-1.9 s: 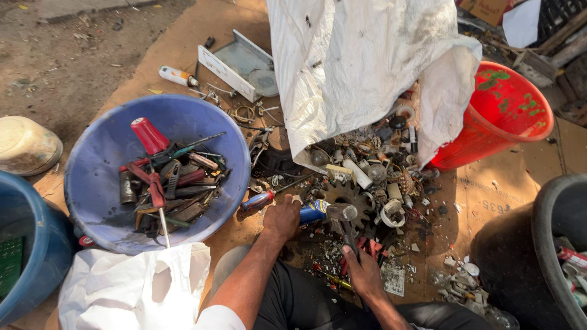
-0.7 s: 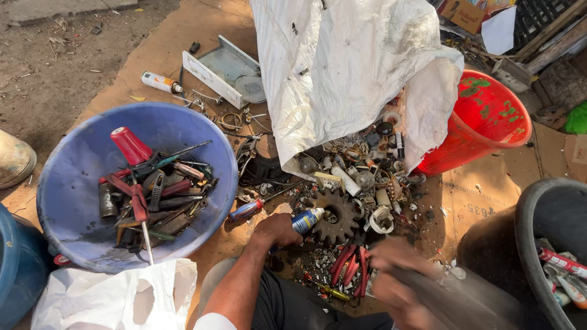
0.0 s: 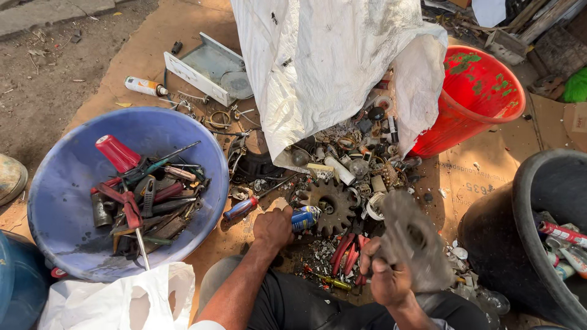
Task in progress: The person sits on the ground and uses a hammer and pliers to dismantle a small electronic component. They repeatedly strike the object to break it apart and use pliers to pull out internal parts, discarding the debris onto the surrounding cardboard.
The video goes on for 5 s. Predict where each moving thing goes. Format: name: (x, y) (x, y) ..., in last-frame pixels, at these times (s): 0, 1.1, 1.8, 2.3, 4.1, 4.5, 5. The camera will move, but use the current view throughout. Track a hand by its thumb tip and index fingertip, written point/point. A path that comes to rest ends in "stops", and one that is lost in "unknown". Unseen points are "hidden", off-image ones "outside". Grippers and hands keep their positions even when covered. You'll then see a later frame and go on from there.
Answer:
hammer with dark handle: (406, 248) (348, 242) (359, 242) (353, 238) (368, 249) (358, 241) (358, 241)
blue aerosol can: (299, 220) (291, 213) (268, 167) (346, 226) (557, 210) stops
left hand: (289, 233)/(284, 217) (286, 225)/(292, 204) (277, 193)/(270, 168) (340, 242)/(319, 223) (345, 224)/(338, 226) (300, 218)/(292, 211) (317, 213)/(310, 206)
right hand: (379, 261)/(365, 256) (350, 259)/(361, 240) (356, 255)/(361, 240) (357, 251)/(365, 228) (367, 232)/(359, 226) (479, 303)/(479, 299) (439, 287)/(438, 280)

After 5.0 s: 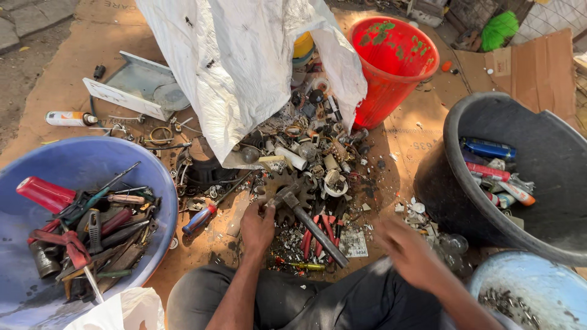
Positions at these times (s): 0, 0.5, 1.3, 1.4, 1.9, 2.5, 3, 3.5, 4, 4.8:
hammer with dark handle: (310, 225) (310, 225) (310, 225) (310, 225) (304, 214) (299, 196) (288, 203) (293, 201) (298, 200) (300, 241)
small ceramic and metal socket component: (331, 164) (333, 172) (307, 235) (306, 236) (264, 206) (267, 199) (268, 202) (269, 201) (269, 197) (266, 196)
left hand: (271, 206)/(264, 201) (268, 205)/(265, 200) (299, 231)/(308, 222) (298, 230)/(307, 223) (263, 209)/(259, 203) (267, 206)/(261, 197) (269, 208)/(264, 199) (269, 207)/(263, 199) (267, 207)/(264, 200) (259, 203)/(260, 196)
right hand: (392, 247)/(391, 241) (332, 187)/(338, 166) (306, 249)/(307, 225) (305, 250)/(306, 224) (307, 224)/(317, 212) (301, 221)/(308, 210) (299, 220)/(304, 199) (302, 223)/(307, 203) (305, 225)/(310, 205) (297, 249)/(299, 248)

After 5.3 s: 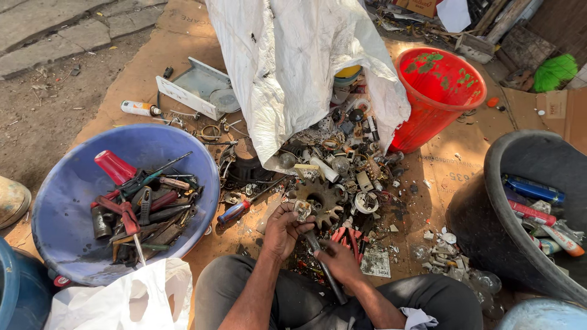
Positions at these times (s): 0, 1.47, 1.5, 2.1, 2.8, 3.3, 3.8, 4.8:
hammer with dark handle: (320, 258) (307, 255) stops
small ceramic and metal socket component: (302, 210) (275, 211) (275, 211) (278, 217) (284, 218) (294, 220) stops
small yellow screwdriver: hidden hidden hidden hidden (332, 250) (309, 232) (319, 215) (307, 232)
red-handled pliers: (342, 234) (343, 246) (343, 246) (335, 246) (341, 225) stops
left hand: (295, 213)/(296, 208) (267, 199)/(274, 197) (267, 200)/(272, 198) (272, 202)/(285, 200) (281, 203)/(289, 205) (293, 209)/(299, 209) (296, 204)/(304, 206) (288, 205)/(298, 205)
right hand: (316, 252)/(323, 245) (343, 258)/(350, 250) (343, 258)/(351, 247) (330, 269)/(329, 264) (329, 244)/(323, 243) (312, 234)/(307, 238) (321, 221)/(316, 222) (312, 231)/(304, 230)

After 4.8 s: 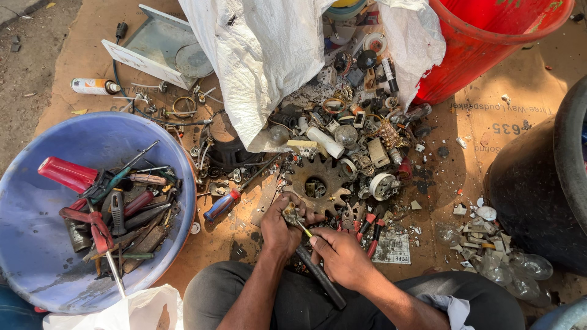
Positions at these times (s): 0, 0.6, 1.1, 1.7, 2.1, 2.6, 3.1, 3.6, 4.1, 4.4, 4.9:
left hand: (284, 201)/(296, 200) (288, 201)/(302, 207) (287, 202)/(300, 208) (294, 207)/(305, 218) (294, 208)/(304, 219) (294, 210)/(304, 221) (288, 208)/(302, 213) (292, 209)/(304, 217) (289, 208)/(303, 213) (280, 201)/(294, 207) (275, 197)/(293, 204)
right hand: (313, 238)/(305, 233) (317, 241)/(314, 234) (313, 243)/(311, 231) (313, 245)/(313, 243) (311, 250)/(312, 247) (310, 248)/(312, 246) (312, 242)/(311, 238) (323, 248)/(315, 227) (317, 236)/(317, 233) (310, 238)/(314, 234) (313, 234)/(310, 247)

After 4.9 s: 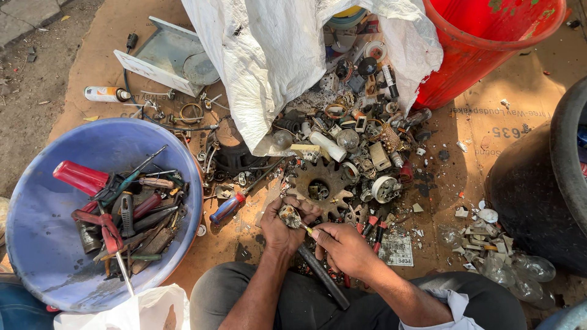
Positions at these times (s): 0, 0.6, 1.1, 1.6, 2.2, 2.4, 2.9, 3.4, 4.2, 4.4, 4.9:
left hand: (278, 198)/(295, 204) (285, 200)/(303, 206) (290, 204)/(305, 217) (291, 204)/(309, 212) (289, 205)/(305, 211) (291, 206)/(307, 212) (290, 206)/(304, 210) (287, 206)/(303, 211) (285, 204)/(300, 207) (286, 204)/(302, 209) (289, 206)/(305, 211)
right hand: (315, 233)/(312, 246) (313, 236)/(317, 242) (315, 241)/(316, 240) (320, 238)/(328, 246) (324, 239)/(326, 238) (316, 237)/(325, 235) (321, 232)/(321, 225) (317, 239)/(330, 236) (315, 232)/(323, 231) (316, 232)/(329, 224) (319, 234)/(331, 231)

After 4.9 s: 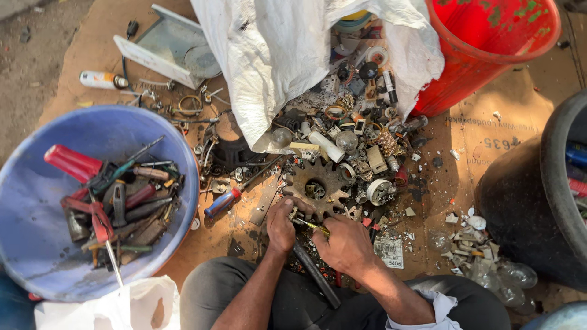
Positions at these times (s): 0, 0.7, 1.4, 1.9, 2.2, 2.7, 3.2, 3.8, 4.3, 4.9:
left hand: (288, 203)/(303, 209) (285, 200)/(302, 208) (287, 201)/(303, 209) (290, 203)/(305, 211) (282, 195)/(299, 200) (275, 189)/(300, 198) (283, 191)/(299, 200) (284, 186)/(301, 201) (280, 186)/(299, 200) (290, 194)/(310, 207)
right hand: (317, 232)/(329, 229) (309, 233)/(316, 228) (315, 230)/(319, 231) (314, 230)/(319, 226) stops

